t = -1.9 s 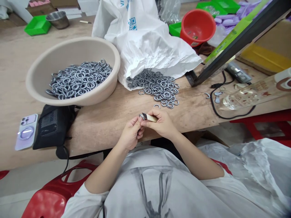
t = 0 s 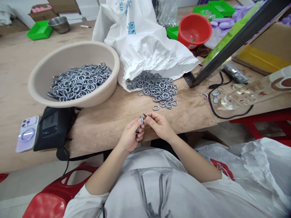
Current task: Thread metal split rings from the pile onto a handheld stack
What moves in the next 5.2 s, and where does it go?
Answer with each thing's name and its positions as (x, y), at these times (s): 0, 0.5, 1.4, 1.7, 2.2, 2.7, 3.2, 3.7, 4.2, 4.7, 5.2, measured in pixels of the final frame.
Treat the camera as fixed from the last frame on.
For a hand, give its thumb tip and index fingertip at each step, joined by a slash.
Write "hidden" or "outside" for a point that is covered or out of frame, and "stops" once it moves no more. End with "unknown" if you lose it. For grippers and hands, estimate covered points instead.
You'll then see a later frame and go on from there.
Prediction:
small knife with cream handle: (146, 116) (147, 115) (148, 119) (145, 124) (156, 105) (155, 109) (150, 117) (150, 111) (145, 122) (149, 114) (150, 115)
bunch of silver rings: (140, 124) (140, 124) (141, 125) (140, 125) (146, 128) (137, 129) (142, 125) (143, 124) (139, 123) (145, 126) (78, 68)
single silver ring: (156, 108) (156, 108) (156, 108) (156, 108) (152, 111) (149, 115) (144, 121) (144, 120) (141, 119) (146, 125) hidden
left hand: (144, 118)/(142, 126) (144, 119)/(142, 125) (145, 120)/(142, 128) (145, 121)/(140, 128) (148, 126)/(145, 137) (138, 119)/(140, 123) (144, 117)/(144, 122) (146, 117)/(143, 126) (143, 117)/(139, 126) (147, 122)/(142, 132) (73, 67)/(80, 78)
right hand: (145, 118)/(142, 120) (145, 118)/(142, 119) (143, 121)/(146, 125) (142, 126)/(151, 131) (152, 107)/(155, 112) (150, 111)/(149, 115) (143, 117)/(142, 121) (145, 114)/(147, 108) (142, 124)/(145, 129) (149, 114)/(152, 123) (144, 117)/(145, 117)

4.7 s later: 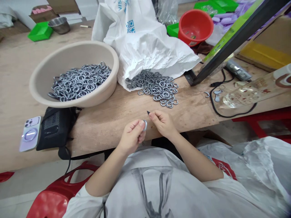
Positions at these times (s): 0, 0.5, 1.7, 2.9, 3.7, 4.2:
small knife with cream handle: (149, 113) (150, 114) (149, 115) (150, 113) (167, 96) (162, 132)
bunch of silver rings: (145, 125) (77, 68) hidden hidden hidden hidden
bunch of silver rings: hidden hidden (142, 121) (149, 129) (145, 126) (152, 137)
left hand: (146, 122)/(141, 132) (72, 68)/(79, 78) (140, 116)/(141, 124) (148, 122)/(146, 136) (146, 122)/(147, 120) (153, 132)/(154, 142)
right hand: (149, 114)/(152, 122) (144, 117)/(145, 116) (141, 118)/(140, 120) (149, 116)/(152, 124) (161, 96)/(161, 100) (156, 137)/(153, 132)

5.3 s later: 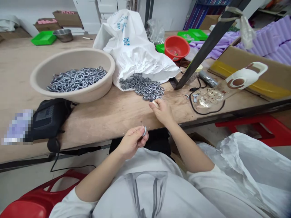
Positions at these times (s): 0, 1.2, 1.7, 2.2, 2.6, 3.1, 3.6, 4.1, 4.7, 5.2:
small knife with cream handle: (155, 104) (142, 119) (141, 117) (146, 101) (138, 112) (135, 116) (143, 98) (144, 99) (140, 109) (137, 116)
bunch of silver rings: (144, 131) (136, 130) (137, 117) (130, 119) (131, 114) (131, 116) (129, 120) (126, 119) (134, 116) (133, 118)
left hand: (147, 127)/(145, 142) (140, 122)/(138, 132) (140, 112)/(136, 120) (134, 115)/(137, 120) (131, 108)/(133, 116) (133, 108)/(132, 118) (132, 112)/(134, 118) (130, 108)/(130, 115) (135, 108)/(136, 119) (136, 112)/(135, 122)
right hand: (149, 103)/(151, 106) (138, 120)/(135, 123) (138, 119)/(144, 125) (145, 102)/(147, 101) (131, 111)/(133, 114) (133, 119)/(137, 125) (142, 101)/(145, 100) (136, 100)/(138, 106) (137, 108)/(136, 113) (136, 114)/(141, 123)

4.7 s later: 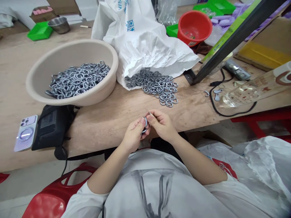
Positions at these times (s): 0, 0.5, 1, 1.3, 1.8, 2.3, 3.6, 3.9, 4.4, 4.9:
small knife with cream handle: (151, 115) (148, 123) (155, 94) (150, 110) (156, 114) (153, 112) (148, 91) (152, 114) (156, 116) (148, 125)
bunch of silver rings: (145, 125) (143, 127) (135, 131) (135, 122) (148, 122) (143, 127) (131, 130) (142, 127) (147, 128) (141, 129)
left hand: (146, 117)/(146, 127) (147, 122)/(145, 131) (139, 121)/(142, 123) (142, 115)/(141, 121) (146, 117)/(150, 126) (147, 118)/(145, 127) (135, 119)/(136, 123) (144, 117)/(149, 125) (153, 122)/(149, 132) (148, 123)/(143, 131)
right hand: (148, 116)/(146, 120) (147, 122)/(152, 130) (155, 96)/(157, 96) (144, 111)/(147, 120) (150, 114)/(148, 120) (148, 116)/(147, 117) (144, 94)/(144, 96) (144, 115)/(143, 120) (156, 118)/(153, 126) (146, 127)/(148, 135)

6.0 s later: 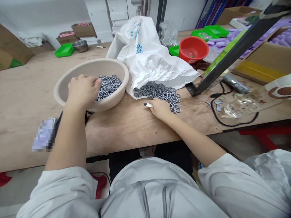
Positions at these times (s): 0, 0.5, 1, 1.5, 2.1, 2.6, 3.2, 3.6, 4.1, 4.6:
small knife with cream handle: (148, 105) (162, 123) (157, 128) (162, 105) (147, 98) (141, 99) (154, 119) (151, 121) (150, 114) (145, 110)
bunch of silver rings: hidden (155, 129) (151, 128) (150, 133) (139, 129) (136, 133) (144, 123) (145, 125) (149, 133) (130, 135)
left hand: (103, 79)/(102, 78) (157, 122)/(156, 134) (154, 122)/(151, 134) (151, 128)/(150, 139) (140, 125)/(142, 126) (137, 124)/(137, 125) (145, 121)/(146, 127) (147, 120)/(145, 132) (149, 127)/(146, 140) (133, 125)/(137, 129)
right hand: (150, 106)/(149, 107) (156, 126)/(153, 127) (156, 128)/(157, 135) (155, 106)/(159, 111) (146, 98)/(142, 94) (141, 99)/(141, 100) (142, 122)/(141, 122) (150, 122)/(149, 126) (149, 116)/(152, 123) (139, 113)/(139, 117)

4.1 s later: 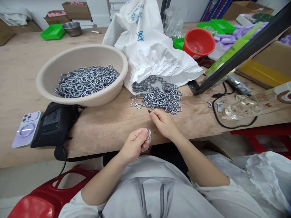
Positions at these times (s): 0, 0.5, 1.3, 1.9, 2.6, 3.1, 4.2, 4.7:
small knife with cream handle: (150, 112) (145, 107) (160, 130) (158, 114) (153, 119) (153, 129) (156, 123) (155, 118)
bunch of silver rings: (148, 134) (127, 135) (152, 130) (140, 132) (147, 134) (149, 131) (143, 129) (152, 140)
left hand: (149, 128)/(145, 141) (130, 123)/(135, 127) (157, 122)/(151, 132) (145, 125)/(146, 124) (151, 125)/(149, 137) (155, 124)/(149, 134) (145, 121)/(145, 131) (156, 129)/(152, 143)
right hand: (149, 114)/(151, 122) (137, 110)/(137, 115) (156, 133)/(157, 138) (159, 115)/(157, 116) (148, 122)/(148, 123) (151, 130)/(156, 138) (148, 122)/(149, 121) (155, 119)/(158, 130)

